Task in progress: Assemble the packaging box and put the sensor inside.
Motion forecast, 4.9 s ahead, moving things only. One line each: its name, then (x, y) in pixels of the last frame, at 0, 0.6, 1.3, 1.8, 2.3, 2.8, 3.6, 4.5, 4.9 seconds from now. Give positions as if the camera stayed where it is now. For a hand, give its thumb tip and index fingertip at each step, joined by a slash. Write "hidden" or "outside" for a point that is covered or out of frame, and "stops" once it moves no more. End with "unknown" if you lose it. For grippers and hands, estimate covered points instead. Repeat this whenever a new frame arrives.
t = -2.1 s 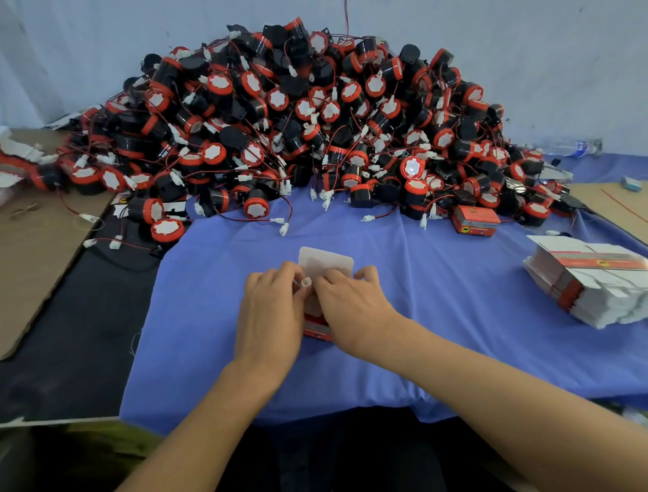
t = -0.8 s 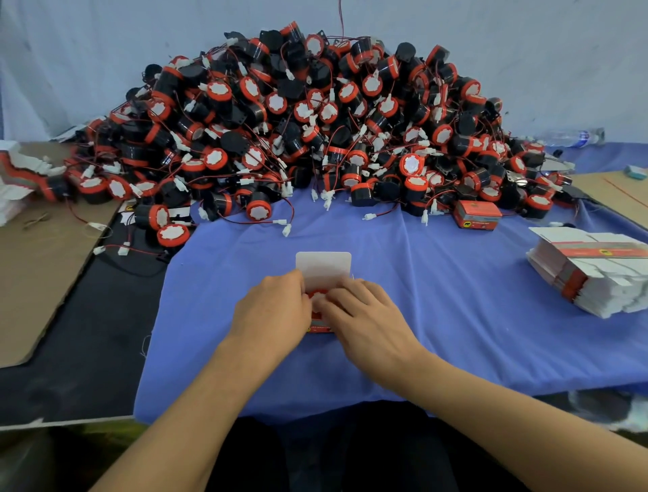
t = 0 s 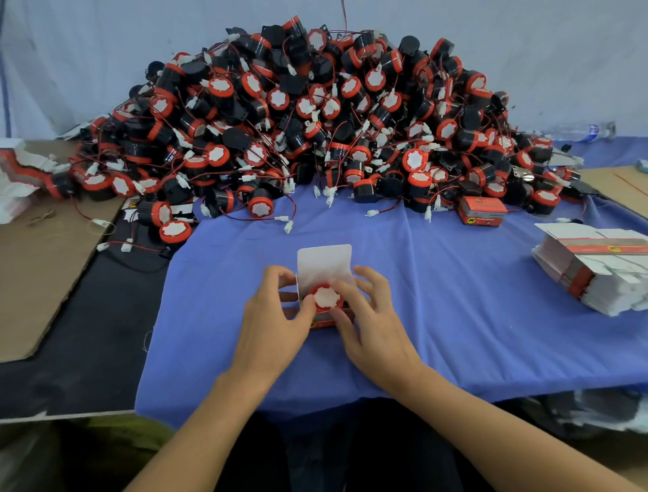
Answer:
small red cardboard box: (325, 300) (325, 300) (325, 305) (323, 306) (324, 305) (324, 303) (323, 302) (420, 217) (488, 186)
left hand: (314, 296)/(299, 280) (307, 302)/(297, 261) (310, 313)/(310, 288) (304, 308)/(309, 294) (303, 314)/(306, 307) (307, 310)/(312, 303) (310, 318)/(310, 311) (411, 251)/(408, 209) (476, 215)/(486, 185)
right hand: (338, 306)/(330, 281) (346, 300)/(340, 294) (341, 312)/(331, 286) (341, 306)/(331, 289) (345, 303)/(339, 294) (343, 302)/(344, 295) (341, 309)/(345, 312) (427, 243)/(445, 213) (487, 206)/(515, 179)

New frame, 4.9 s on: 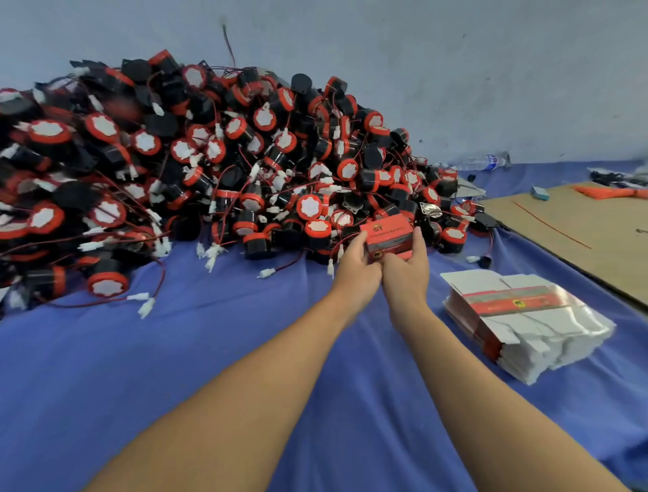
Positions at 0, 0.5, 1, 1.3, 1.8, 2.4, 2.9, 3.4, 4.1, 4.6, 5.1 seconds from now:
small red cardboard box: (516, 300) (516, 300) (516, 300) (516, 300) (516, 300) (520, 302) (521, 285) (287, 306) (107, 428) (56, 438) outside
left hand: (375, 273)/(383, 237) (371, 282)/(378, 237) (372, 282)/(378, 247) (371, 272)/(377, 224) (432, 283)/(437, 277) (499, 324)/(498, 325) (481, 298)/(476, 290) (253, 341)/(261, 323) outside/(84, 437) outside/(3, 468) outside
right hand: (387, 260)/(414, 226) (384, 276)/(414, 240) (379, 277)/(430, 236) (373, 272)/(421, 237) (444, 286)/(430, 252) (526, 331)/(509, 318) (586, 315)/(593, 294) (322, 329)/(333, 285) (172, 415)/(139, 384) outside/(84, 380) outside/(40, 433)

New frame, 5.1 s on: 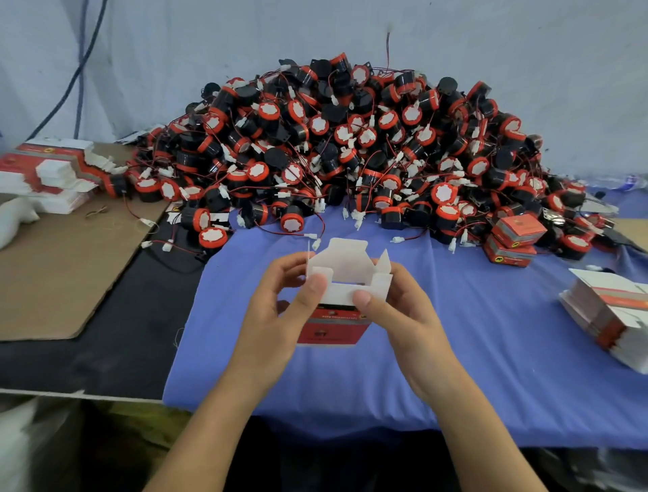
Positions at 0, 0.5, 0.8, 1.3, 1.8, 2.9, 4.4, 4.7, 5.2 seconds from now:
small red cardboard box: (339, 299) (342, 302) (346, 305) (341, 309) (355, 309) (358, 317) (338, 326) (342, 333) (342, 333)
left hand: (319, 275)/(319, 256) (324, 292)/(333, 261) (343, 291)/(342, 259) (339, 298)/(341, 269) (331, 278)/(360, 276) (350, 296)/(356, 274) (324, 350)/(318, 306) (283, 289)/(284, 276) (292, 223)/(284, 205)
right hand: (355, 293)/(351, 270) (350, 317)/(341, 279) (353, 314)/(342, 276) (383, 296)/(351, 258) (371, 300)/(363, 285) (379, 301)/(364, 287) (340, 357)/(344, 310) (406, 281)/(376, 280) (320, 223)/(315, 209)

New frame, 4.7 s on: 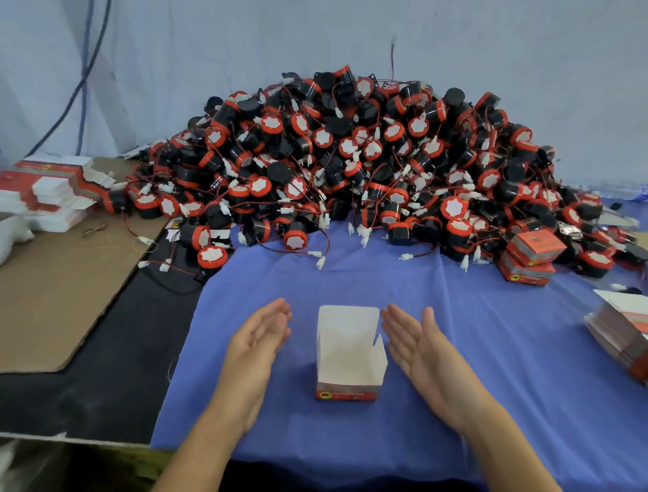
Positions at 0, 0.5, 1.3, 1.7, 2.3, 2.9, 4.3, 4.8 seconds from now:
small red cardboard box: (349, 363) (349, 363) (349, 363) (349, 363) (349, 363) (351, 362) (350, 380) (339, 361)
red and black wired sensor: (296, 237) (295, 233) (320, 158) (348, 262) (351, 357) (349, 376) hidden (339, 370)
left hand: (286, 318)/(286, 302) (296, 241)/(287, 223) (329, 158)/(310, 156) (367, 280)/(348, 243) (366, 375)/(344, 335) (346, 373)/(329, 366) (345, 364)/(315, 331) (320, 356)/(318, 353)
right hand: (421, 311)/(386, 305) (325, 241)/(319, 226) (344, 203)/(344, 179) (404, 255)/(399, 256) (390, 317)/(368, 318) (413, 343)/(401, 335) (327, 331)/(325, 325) (353, 350)/(348, 346)

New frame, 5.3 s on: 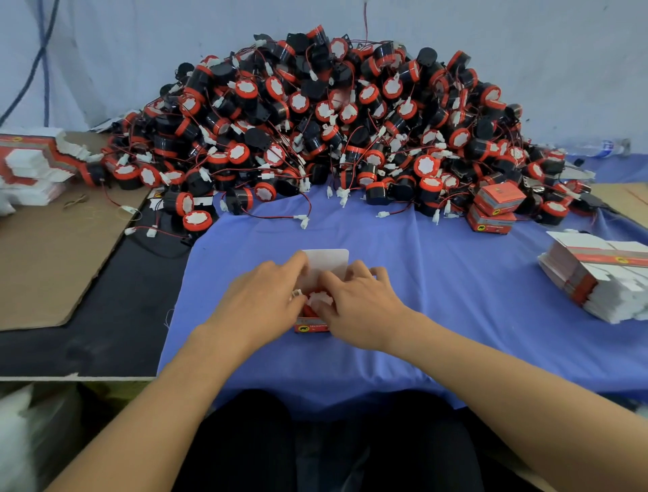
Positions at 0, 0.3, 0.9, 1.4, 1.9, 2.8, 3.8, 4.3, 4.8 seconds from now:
left hand: (305, 290)/(304, 273) (310, 302)/(304, 307) (319, 308)/(303, 270) (306, 299)/(294, 275) (306, 312)/(311, 303) (309, 307)/(312, 293) (305, 316)/(301, 300) (302, 329)/(305, 313) (303, 333)/(319, 312)
right hand: (316, 297)/(328, 293) (315, 296)/(326, 290) (328, 300)/(356, 280) (347, 299)/(351, 273) (360, 309)/(342, 293) (345, 306)/(337, 288) (343, 310)/(336, 300) (356, 336)/(336, 306) (355, 339)/(326, 305)

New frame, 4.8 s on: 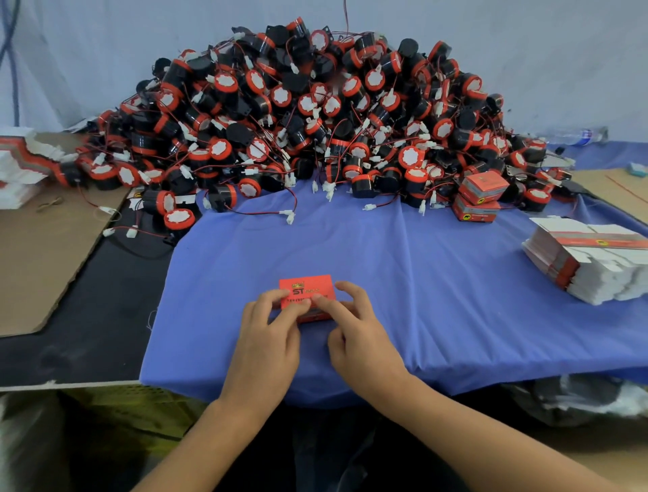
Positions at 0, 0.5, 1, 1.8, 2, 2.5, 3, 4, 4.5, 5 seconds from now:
small red cardboard box: (483, 187) (483, 187) (483, 187) (474, 165) (457, 168) stops
small red cardboard box: (307, 297) (345, 283) (455, 204) (486, 185) stops
small red cardboard box: (597, 240) (597, 240) (597, 240) (597, 240) (597, 240) (597, 240) (598, 240) (347, 230) (301, 266) (295, 279)
left hand: (291, 328)/(306, 306) (326, 310)/(331, 279) (436, 238)/(443, 204) (472, 197)/(474, 177) (470, 202)/(471, 181) (548, 217)/(556, 210) (578, 257)/(574, 257) (342, 253)/(333, 233) (301, 297)/(285, 275) (251, 282)/(255, 256)
right hand: (344, 332)/(314, 299) (367, 312)/(365, 271) (458, 228)/(475, 201) (486, 189)/(503, 171) (487, 199)/(505, 179) (561, 219)/(558, 188) (604, 260)/(600, 250) (360, 260)/(379, 223) (314, 301)/(336, 256) (318, 311)/(318, 261)

